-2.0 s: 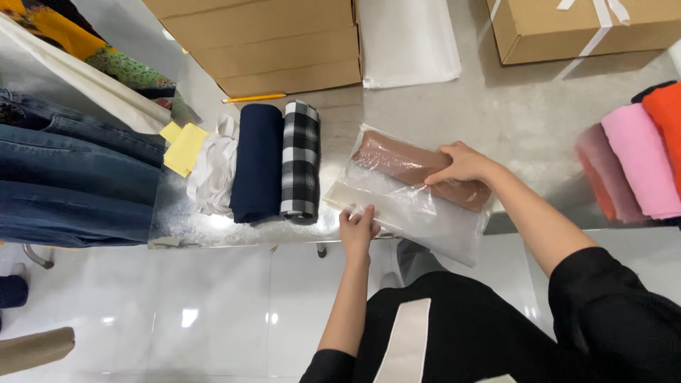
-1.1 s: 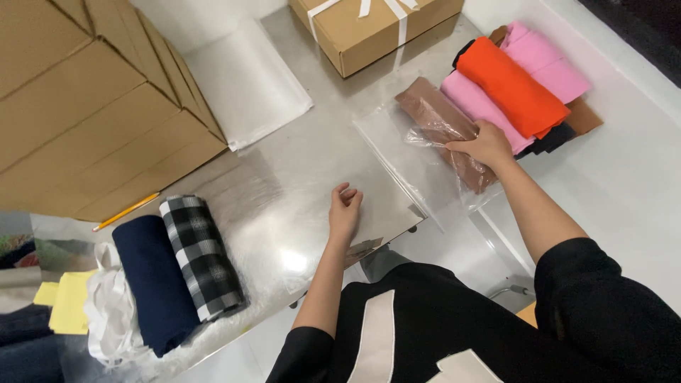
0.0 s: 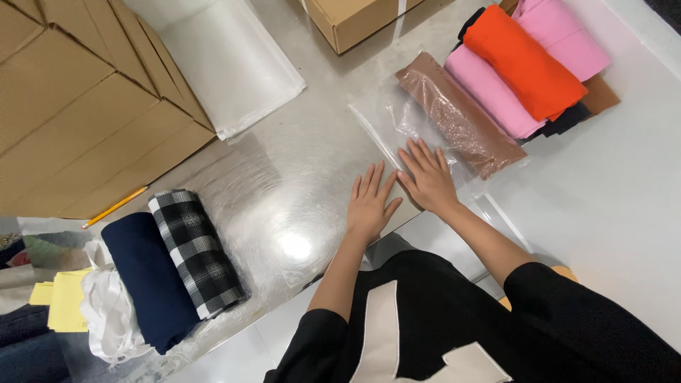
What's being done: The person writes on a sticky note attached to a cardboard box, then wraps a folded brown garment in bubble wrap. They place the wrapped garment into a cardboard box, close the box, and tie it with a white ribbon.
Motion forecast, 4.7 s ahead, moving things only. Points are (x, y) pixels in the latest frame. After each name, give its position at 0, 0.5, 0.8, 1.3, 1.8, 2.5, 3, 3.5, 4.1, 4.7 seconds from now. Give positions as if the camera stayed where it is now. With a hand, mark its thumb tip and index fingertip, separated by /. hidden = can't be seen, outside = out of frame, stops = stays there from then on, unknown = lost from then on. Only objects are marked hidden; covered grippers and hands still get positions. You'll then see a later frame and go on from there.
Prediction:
brown garment in clear plastic bag: (449, 126) (453, 125) (453, 111) stops
plain cardboard mailer box: hidden hidden hidden outside outside outside outside outside (60, 112) (334, 206)
left hand: (402, 199)/(396, 172) (353, 189)/(339, 165) (303, 185)/(282, 163) (86, 213)/(28, 188) outside outside outside (32, 208)/(91, 195) (146, 247)/(162, 228) (329, 303)/(335, 282)
right hand: (398, 174)/(398, 151) (374, 137)/(376, 117) (326, 137)/(327, 117) (15, 41)/(11, 9) outside outside outside (256, 47)/(245, 6) (293, 59)/(280, 23) (429, 156)/(417, 154)

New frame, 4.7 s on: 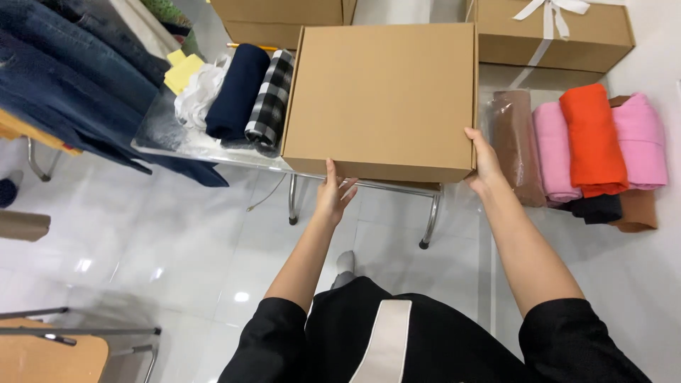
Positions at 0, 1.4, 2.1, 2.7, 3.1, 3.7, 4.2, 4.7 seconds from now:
brown garment in clear plastic bag: (514, 144) (514, 144) (514, 144) (495, 153) (495, 154) (503, 147) (512, 146) (431, 145)
plain cardboard mailer box: (381, 101) (366, 80) (344, 67) (352, 67) stops
left hand: (328, 156)/(336, 173) outside (341, 14)/(345, 8) (443, 105)/(449, 106) (442, 106)/(449, 105) (430, 107)/(439, 110) (397, 81)/(406, 88) (346, 63)/(376, 88)
right hand: (465, 129)/(458, 133) (431, 142)/(442, 130) (479, 165)/(477, 157) (551, 202)/(519, 202) (530, 176)/(523, 194) (536, 160)/(543, 169) (600, 164)/(583, 165) (515, 135)/(511, 132)

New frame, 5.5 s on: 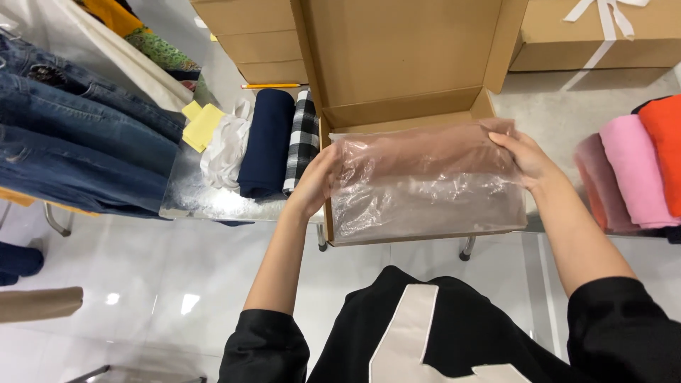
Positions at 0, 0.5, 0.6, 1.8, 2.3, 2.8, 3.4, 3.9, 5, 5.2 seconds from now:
brown garment in clear plastic bag: (426, 181) (411, 171) (414, 177) (421, 177) (421, 177) (421, 177) hidden hidden hidden hidden
plain cardboard mailer box: (404, 106) (404, 106) (404, 106) (426, 118) (450, 168) (463, 188) (437, 171) (438, 184) (491, 126) (488, 98)
left hand: (336, 149)/(340, 145) (355, 141)/(337, 141) (355, 146)/(338, 147) (325, 182)/(326, 163) (342, 196)/(316, 177) (333, 233)/(294, 202) (344, 251)/(341, 233) (307, 247)/(326, 228) (313, 164)/(333, 139) (306, 141)/(329, 110)
right hand: (491, 139)/(486, 131) (443, 119)/(468, 114) (451, 124)/(468, 117) (522, 74)/(527, 57) (555, 164)/(555, 155) (558, 212)/(609, 150) (546, 228)/(527, 216) (550, 229)/(542, 201) outside/(626, 106) (647, 106)/(632, 113)

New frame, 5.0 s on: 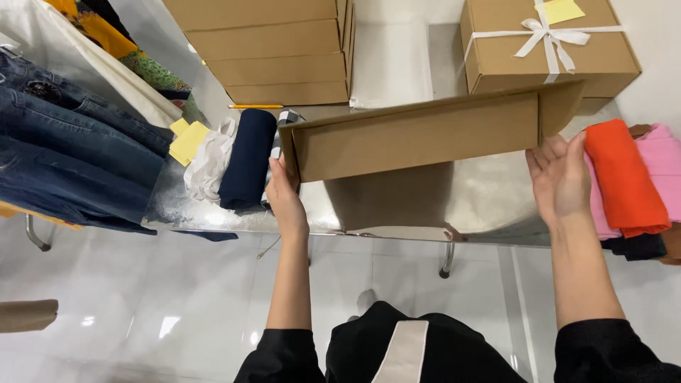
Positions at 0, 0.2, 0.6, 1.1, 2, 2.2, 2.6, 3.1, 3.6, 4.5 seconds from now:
plain cardboard mailer box: (420, 133) (415, 111) (406, 94) (405, 88) (403, 97) (400, 99) (398, 102) (405, 125) (414, 166) (409, 154)
left hand: (271, 163)/(293, 144) (263, 142)/(288, 118) (269, 118)/(278, 95) (270, 112)/(280, 88) (261, 111)/(262, 82) (261, 99)/(269, 73) (271, 113)/(294, 102) (254, 127)/(278, 116) (308, 148)/(323, 164) (339, 182)/(334, 168)
right hand: (582, 135)/(536, 121) (545, 119)/(535, 125) (508, 92)/(528, 70) (507, 86)/(535, 60) (512, 89)/(565, 43) (512, 86)/(560, 31) (523, 81)/(526, 68) (576, 97)/(565, 87) (523, 134)/(513, 157) (437, 175)/(448, 168)

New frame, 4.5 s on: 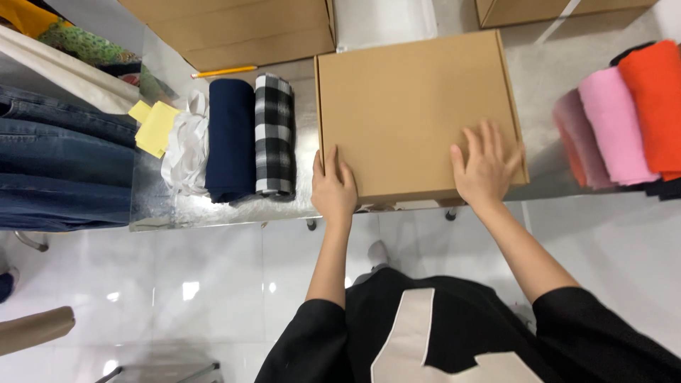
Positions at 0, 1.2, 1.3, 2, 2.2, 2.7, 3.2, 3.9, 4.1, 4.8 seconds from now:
plain cardboard mailer box: (417, 117) (399, 124) stops
long white ribbon: hidden hidden hidden hidden (170, 184) (193, 244) (244, 302) (295, 329) (300, 327) outside
left hand: (341, 165)/(333, 148) (336, 193)/(314, 186) (330, 194)/(315, 186) (190, 185)/(177, 178) (189, 185)/(185, 188) (204, 257)/(209, 258) outside (281, 343)/(302, 309) (305, 333)/(314, 316) outside
right hand: (454, 144)/(466, 131) (342, 201)/(336, 160) (332, 198)/(326, 160) (296, 149)/(291, 134) (297, 148)/(293, 135) (284, 176)/(275, 175) (254, 275)/(249, 275) (343, 376)/outside (339, 335)/(336, 340) outside

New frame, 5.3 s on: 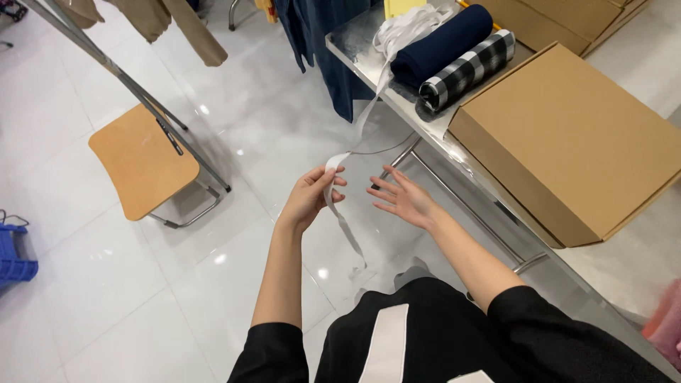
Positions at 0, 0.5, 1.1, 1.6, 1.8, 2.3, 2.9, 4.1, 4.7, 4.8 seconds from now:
long white ribbon: (338, 160) (357, 164) (368, 187) (293, 182) (243, 233) (218, 269) (264, 205) (255, 203) (257, 188) (262, 187)
left hand: (333, 170)/(341, 168) (318, 173)/(325, 172) (357, 184)/(363, 185) (259, 175)/(270, 185) (207, 227)/(214, 242) (156, 259)/(167, 259) (255, 203)/(260, 215) (233, 227)/(239, 228) (222, 218)/(225, 220) (227, 219)/(234, 222)
right hand: (393, 170)/(382, 167) (399, 80)/(375, 85) (362, 205)/(348, 229) (362, 168)/(357, 173) (336, 147)/(332, 147) (274, 171)/(282, 171) (263, 176)/(262, 203) (272, 180)/(288, 186) (297, 160)/(294, 157) (294, 153)/(297, 152)

